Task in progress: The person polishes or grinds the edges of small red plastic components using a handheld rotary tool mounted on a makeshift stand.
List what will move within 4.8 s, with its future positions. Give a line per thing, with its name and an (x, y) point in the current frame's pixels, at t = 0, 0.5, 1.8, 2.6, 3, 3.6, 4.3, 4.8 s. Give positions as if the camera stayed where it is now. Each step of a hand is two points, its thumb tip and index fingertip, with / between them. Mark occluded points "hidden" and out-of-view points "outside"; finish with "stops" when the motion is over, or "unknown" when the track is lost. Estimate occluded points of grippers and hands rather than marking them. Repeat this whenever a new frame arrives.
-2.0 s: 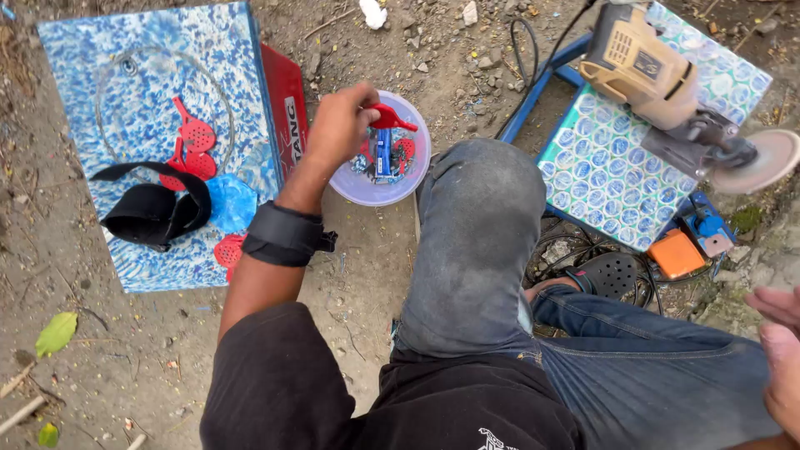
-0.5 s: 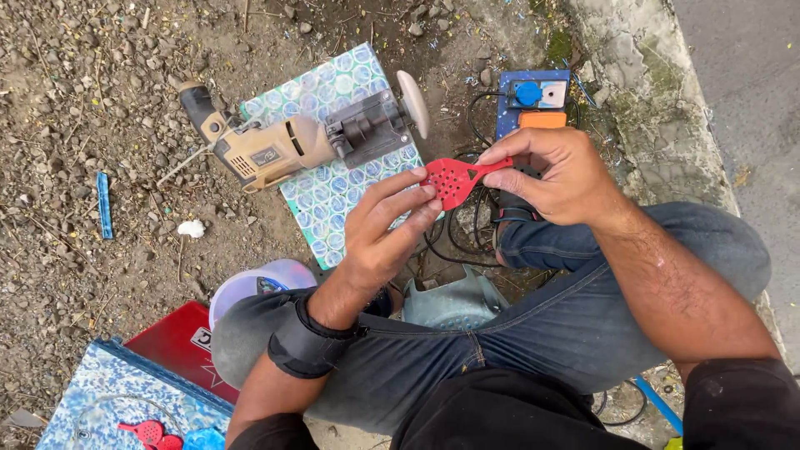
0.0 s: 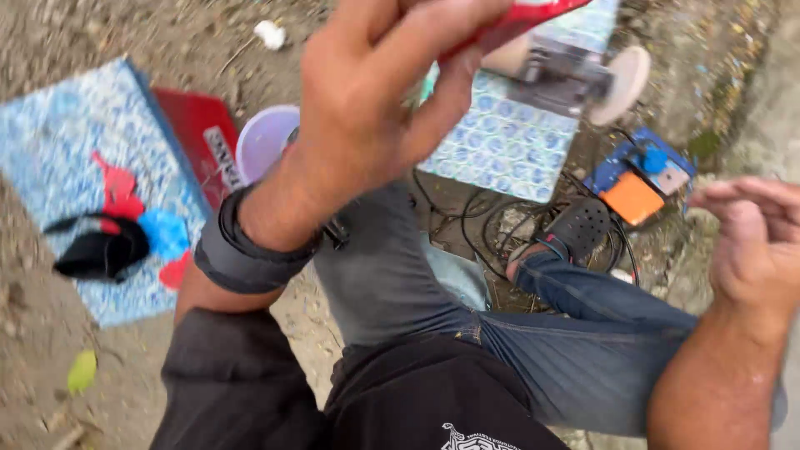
red perforated plastic mini paddle: (515, 21) (343, 158) hidden hidden hidden hidden hidden hidden
red perforated plastic mini paddle: hidden hidden (328, 191) outside outside (793, 154) (753, 115) (737, 116)
left hand: (451, 52)/(485, 15) (329, 145)/(323, 143) (317, 191)/(313, 184) outside outside (765, 163)/(749, 140) (720, 175)/(713, 156) (712, 155)/(707, 147)
right hand: (740, 205)/(746, 192) outside outside outside outside outside (772, 116)/(770, 89) (778, 104)/(759, 79)

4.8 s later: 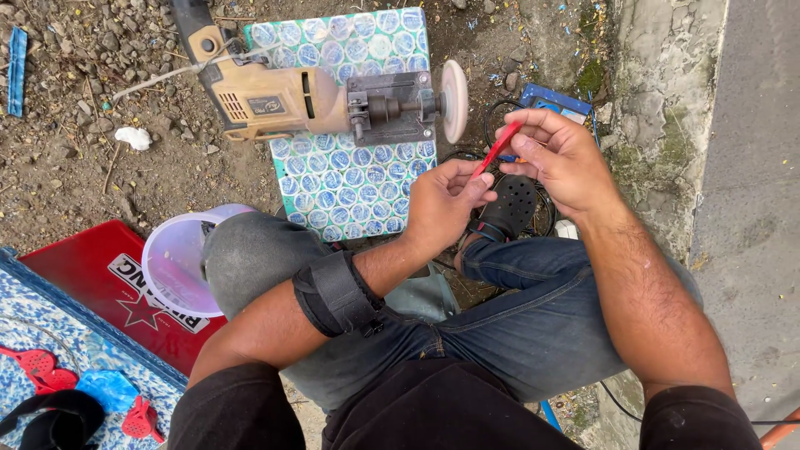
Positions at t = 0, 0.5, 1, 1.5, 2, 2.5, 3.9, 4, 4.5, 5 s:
red perforated plastic mini paddle: (499, 148) (488, 138) (478, 150) (477, 145) (474, 150) (482, 134) (484, 126) (483, 132) (468, 152) (482, 163)
left hand: (488, 178)/(489, 170) (481, 177)/(475, 158) (480, 181)/(478, 175) (479, 174)/(477, 166) (484, 188)/(470, 182) (473, 170)/(468, 164) (457, 167)/(446, 159) (456, 170)/(450, 159) (468, 177)/(472, 173) (477, 193)/(480, 190)
right hand: (517, 139)/(507, 120) (499, 140)/(495, 108) (493, 147)/(484, 125) (490, 129)/(478, 111) (489, 142)/(475, 124) (491, 131)/(487, 101) (488, 133)/(496, 95) (483, 137)/(486, 103) (477, 143)/(468, 119) (495, 161)/(489, 136)

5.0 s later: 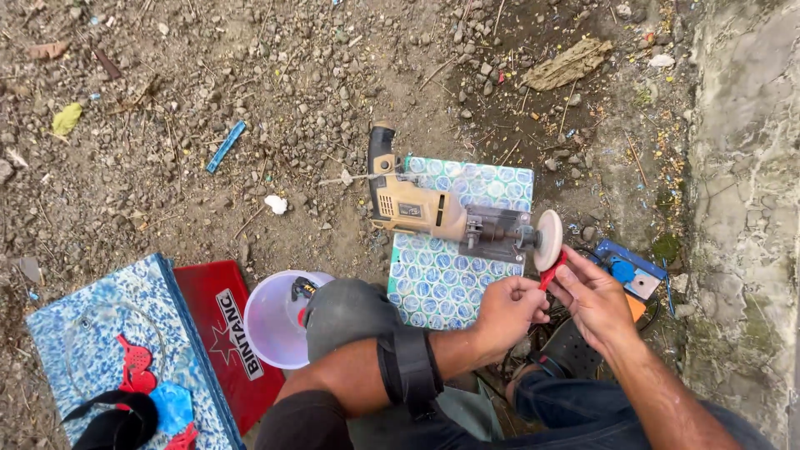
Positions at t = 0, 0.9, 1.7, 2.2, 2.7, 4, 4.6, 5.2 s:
red perforated plastic mini paddle: (551, 269) (546, 255) (539, 257) (550, 249) (538, 253) (531, 258) (544, 254) (535, 257)
left hand: (543, 294)/(545, 292) (552, 279)/(550, 275) (550, 282)/(543, 280) (546, 282)/(543, 275) (544, 277)/(538, 275) (544, 279)/(535, 279) (542, 290)/(536, 283) (549, 279)/(528, 269)
right hand: (564, 271)/(561, 247) (562, 251)/(550, 229) (555, 255)/(539, 236) (559, 253)/(555, 226) (554, 250)/(543, 229) (549, 250)/(535, 236) (553, 258)/(548, 231) (553, 251)/(540, 235)

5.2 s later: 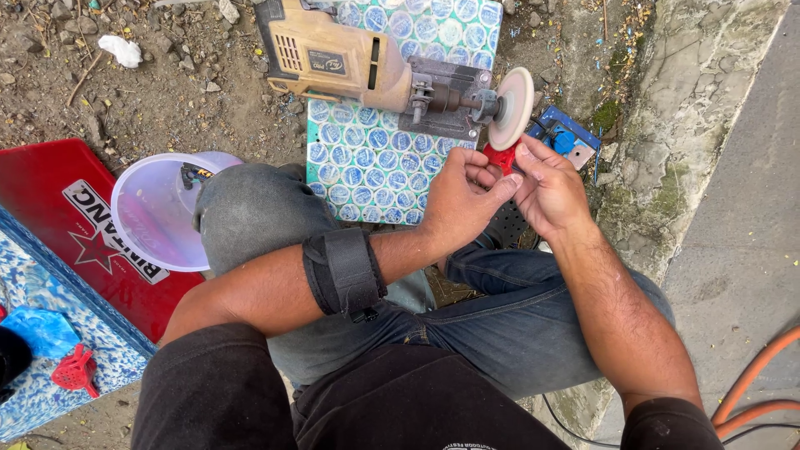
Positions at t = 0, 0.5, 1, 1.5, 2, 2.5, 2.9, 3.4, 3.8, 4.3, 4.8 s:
red perforated plastic mini paddle: (501, 156) (502, 156) (500, 155) (501, 153) (499, 151) (498, 151) (493, 150) (490, 148) (487, 148) (491, 147) (499, 154)
left hand: (518, 181)/(493, 171) (519, 178)/(493, 159) (514, 176)/(493, 159) (516, 173)/(493, 157) (512, 166)/(490, 153) (510, 162)/(488, 154) (507, 161)/(488, 154) (503, 160)/(477, 159) (503, 158)/(476, 161) (505, 163)/(477, 148) (513, 171)/(486, 151)
right hand: (522, 149)/(506, 131) (523, 146)/(499, 138) (520, 142)/(499, 137) (521, 141)/(495, 138) (517, 141)/(494, 136) (516, 139)/(497, 134) (511, 141)/(495, 131) (514, 140)/(497, 131) (512, 145)/(496, 136) (508, 138)/(492, 130) (515, 144)/(494, 136)

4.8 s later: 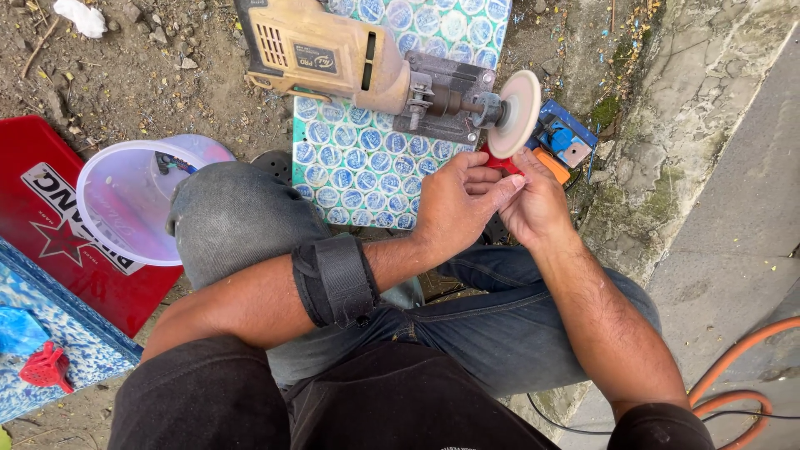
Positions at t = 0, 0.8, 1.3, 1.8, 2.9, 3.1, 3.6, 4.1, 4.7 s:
red perforated plastic mini paddle: (501, 161) (509, 162) (509, 156) (517, 151) (498, 157) (497, 162) (529, 182) (514, 161) (501, 150)
left hand: (517, 183)/(488, 157) (524, 192)/(496, 169) (502, 179)/(495, 168) (505, 182)/(503, 178) (499, 177)/(490, 178) (504, 174)/(491, 189) (515, 187)/(508, 166) (492, 164)/(490, 158) (484, 157)/(485, 161)
right hand: (517, 150)/(496, 140) (530, 148)/(496, 144) (525, 154)/(521, 121) (533, 158)/(529, 125) (521, 154)/(514, 129) (521, 158)/(506, 137) (560, 171)/(521, 155) (539, 182)/(532, 149) (525, 135)/(512, 142)

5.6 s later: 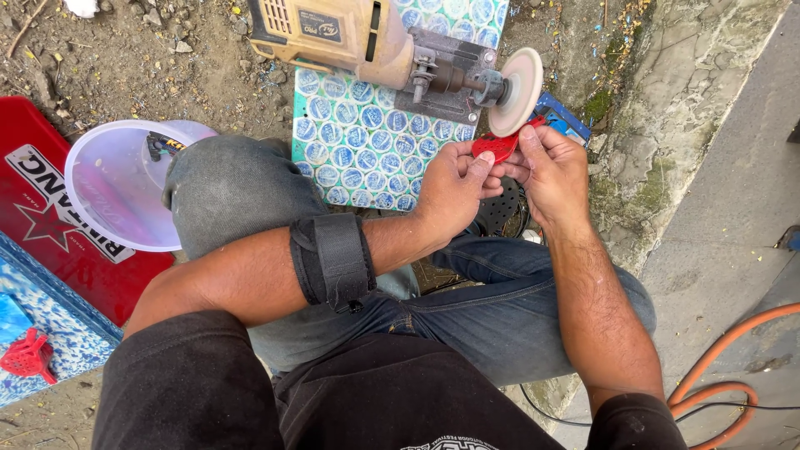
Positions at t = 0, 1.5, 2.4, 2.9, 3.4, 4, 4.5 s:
red perforated plastic mini paddle: (501, 145) (517, 134) (522, 131) (526, 130) (525, 132) (521, 135) (517, 137)
left hand: (488, 155)/(486, 148) (498, 155)/(500, 133) (502, 157)/(508, 129) (505, 157)/(512, 131) (506, 163)/(507, 133) (502, 162)/(497, 141) (496, 153)/(489, 147)
right hand: (527, 130)/(509, 135) (537, 133)/(536, 124) (534, 134)/(541, 131) (537, 134)/(545, 130) (540, 135)/(546, 130) (542, 134)/(545, 129) (539, 136)/(538, 130)

